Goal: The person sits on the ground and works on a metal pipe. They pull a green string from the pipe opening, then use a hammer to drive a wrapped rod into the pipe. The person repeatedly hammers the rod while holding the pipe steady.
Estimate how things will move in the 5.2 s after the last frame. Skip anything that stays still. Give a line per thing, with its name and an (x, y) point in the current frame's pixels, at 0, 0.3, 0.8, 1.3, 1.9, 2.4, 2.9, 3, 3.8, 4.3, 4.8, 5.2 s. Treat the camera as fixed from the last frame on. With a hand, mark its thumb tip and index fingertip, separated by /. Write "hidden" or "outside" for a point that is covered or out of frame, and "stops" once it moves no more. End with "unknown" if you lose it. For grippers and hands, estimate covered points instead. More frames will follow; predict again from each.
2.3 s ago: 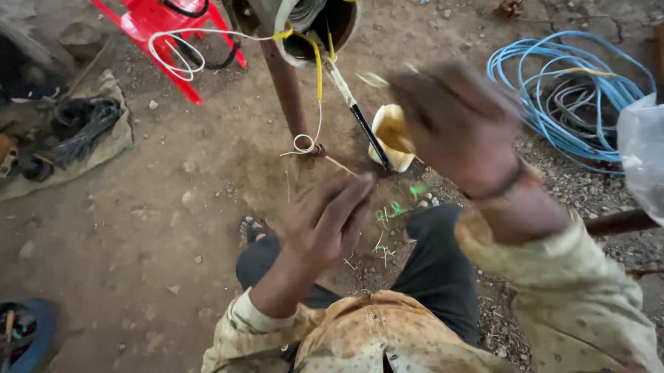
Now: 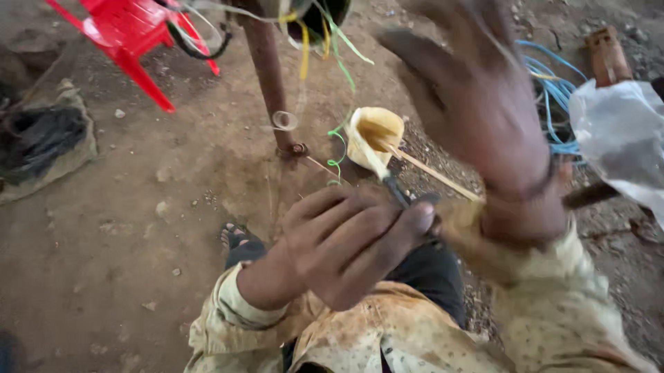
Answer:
green string: (344, 78) (344, 78) (344, 78) (344, 78) (324, 38) (320, 44) (319, 61) (319, 62) (318, 60) (317, 52) (316, 57) (315, 63)
left hand: (409, 219)/(421, 197) (419, 185)/(418, 163) (279, 65)/(277, 42) (329, 47)/(310, 22) (323, 41)/(317, 32) (312, 79)/(309, 62) (304, 71)/(306, 56) (303, 72)/(305, 60) (318, 56)/(320, 56) (323, 64)/(316, 57) (317, 79)/(310, 64) (309, 74)/(325, 41)

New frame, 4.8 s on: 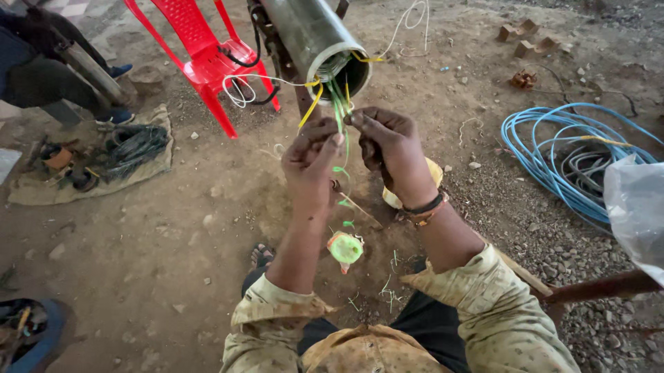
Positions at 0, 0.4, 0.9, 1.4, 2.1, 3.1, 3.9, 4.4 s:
green string: (341, 119) (340, 124) (343, 120) (343, 124) (353, 187) (339, 157) (317, 122) (316, 128)
left hand: (337, 138)/(333, 126) (327, 134)/(343, 110) (330, 126)/(342, 98) (335, 124)/(332, 113) (326, 122)/(325, 111) (326, 131)/(320, 116) (326, 159)/(336, 158) (328, 171)/(329, 180)
right hand: (362, 116)/(350, 118) (360, 124)/(350, 123) (363, 127)/(353, 120) (362, 129)/(357, 123) (392, 288)/(384, 283) (364, 140)/(365, 137) (338, 110)/(328, 113) (345, 95)/(333, 102)

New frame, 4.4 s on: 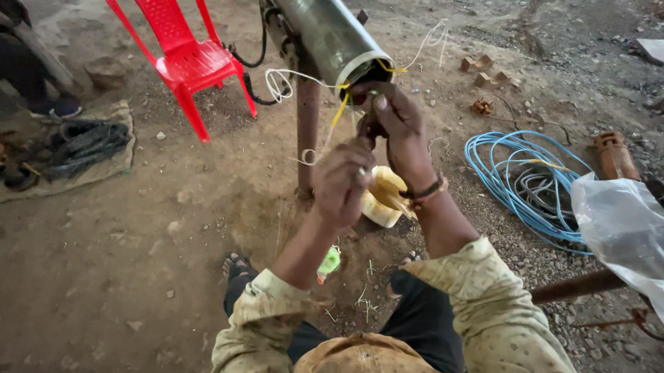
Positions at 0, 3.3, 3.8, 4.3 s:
green string: (358, 124) (350, 205) (326, 205) (321, 198)
left hand: (366, 166)/(363, 176) (361, 130)/(359, 138) (338, 124)/(341, 137) (326, 122)/(331, 134)

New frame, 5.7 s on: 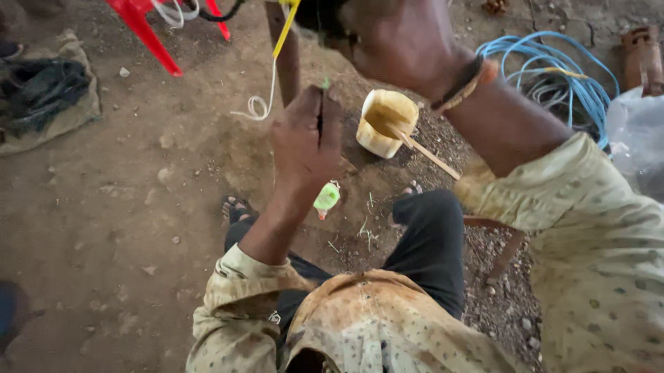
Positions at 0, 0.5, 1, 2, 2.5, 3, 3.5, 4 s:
green string: (325, 83) (314, 61) (336, 70) (325, 81) (346, 80) (343, 101) (326, 13) (344, 5)
left hand: (332, 96)/(326, 107) (314, 132)/(313, 119) (408, 224)/(418, 213) (327, 73)/(333, 50) (327, 70)/(334, 54) (332, 3)/outside (361, 98)/(344, 70) (351, 105)/(342, 106)
right hand: (340, 41)/(354, 26) (360, 46)/(370, 48) (324, 139)/(329, 92) (346, 93)/(331, 111) (393, 128)/(387, 116) (341, 194)/(334, 192) (320, 48)/(325, 66) outside/(352, 7)

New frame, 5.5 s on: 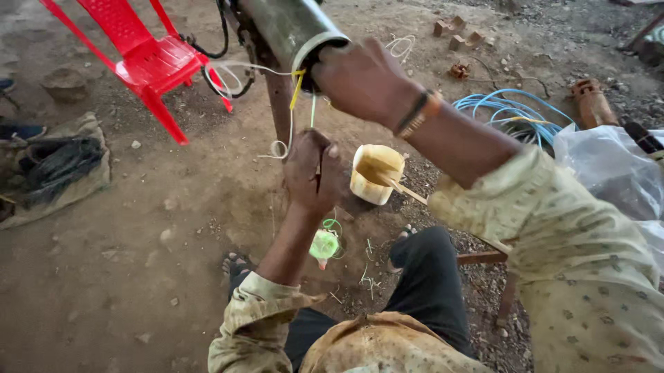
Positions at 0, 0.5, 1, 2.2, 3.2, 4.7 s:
green string: (313, 112) (340, 106) (341, 190) (334, 109) (374, 112) (335, 145)
blue-handled scissors: hidden hidden hidden hidden (350, 135) (361, 197)
left hand: (330, 147)/(329, 152) (315, 109)/(320, 116) (290, 139)/(282, 133) (311, 108)/(310, 111) (316, 84)/(313, 82) (312, 157)/(308, 155)
right hand: (339, 86)/(339, 83) (351, 138)/(349, 129) (412, 245)/(415, 225) unknown

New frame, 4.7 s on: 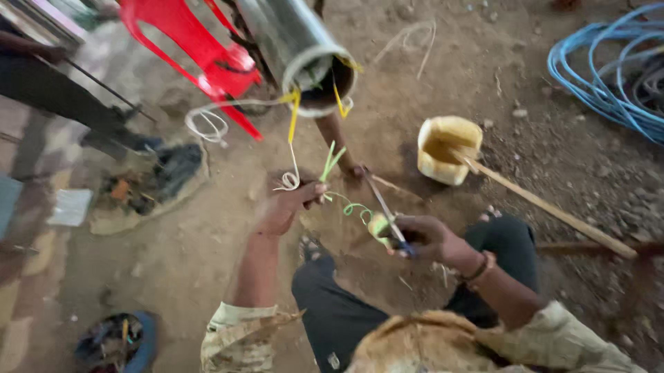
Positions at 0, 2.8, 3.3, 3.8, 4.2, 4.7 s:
green string: (330, 181) (393, 258) stops
white-headed mallet: hidden hidden hidden hidden (575, 293) (475, 225)
white wrapped rod with black tip: hidden hidden hidden hidden (525, 245) (419, 234)
left hand: (324, 181)/(322, 177) (349, 220)/(348, 216) (325, 177)/(324, 168) (320, 162)/(305, 148) (312, 103)/(278, 89) (295, 118)/(263, 103)

